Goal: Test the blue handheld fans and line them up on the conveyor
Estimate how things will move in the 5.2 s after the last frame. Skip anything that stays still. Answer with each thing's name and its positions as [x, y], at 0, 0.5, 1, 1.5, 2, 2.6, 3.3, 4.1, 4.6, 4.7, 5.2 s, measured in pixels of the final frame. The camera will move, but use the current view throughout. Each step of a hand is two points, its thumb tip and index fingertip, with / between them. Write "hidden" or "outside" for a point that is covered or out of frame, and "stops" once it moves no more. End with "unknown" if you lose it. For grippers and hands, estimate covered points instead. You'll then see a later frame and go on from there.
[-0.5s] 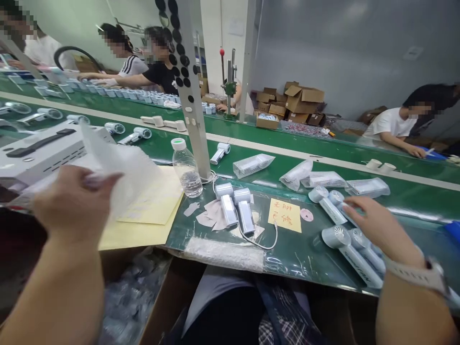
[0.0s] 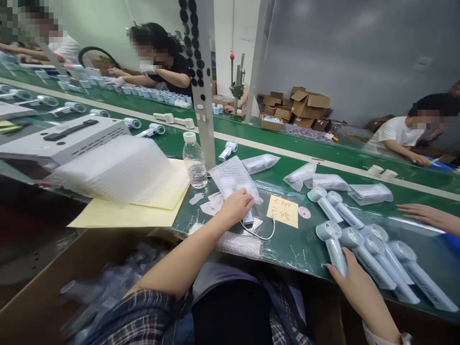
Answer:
clear bubble wrap bag: [234, 179] [220, 177] [247, 170] [294, 171] stops
light blue handheld fan: [333, 246] [252, 205] [265, 200] [300, 179] [292, 171] stops
clear bubble wrap bag: hidden hidden hidden hidden [119, 165] [228, 182] [217, 192] [213, 191] [212, 193] [212, 194] [210, 201]
light blue handheld fan: [365, 255] [365, 255] [365, 255] hidden hidden [343, 246] [259, 208] [264, 202] [277, 212] [276, 212] [262, 214]
left hand: [252, 202]/[252, 208] [243, 188]/[248, 181] [250, 203]/[270, 194] [155, 167]/[151, 163] [99, 159]/[77, 176] [249, 198]/[252, 200] [243, 189]/[245, 183] [244, 189]/[252, 181] [240, 204]/[247, 193] [243, 202]/[248, 198] [245, 199]/[248, 202]
right hand: [333, 260]/[336, 251] [258, 220]/[260, 208] [271, 207]/[263, 208] [292, 159]/[290, 160] [307, 185]/[304, 184] [337, 254]/[344, 244] [261, 221]/[265, 214] [269, 217]/[273, 208] [281, 223]/[285, 216] [282, 223]/[284, 216] [267, 227]/[267, 221]

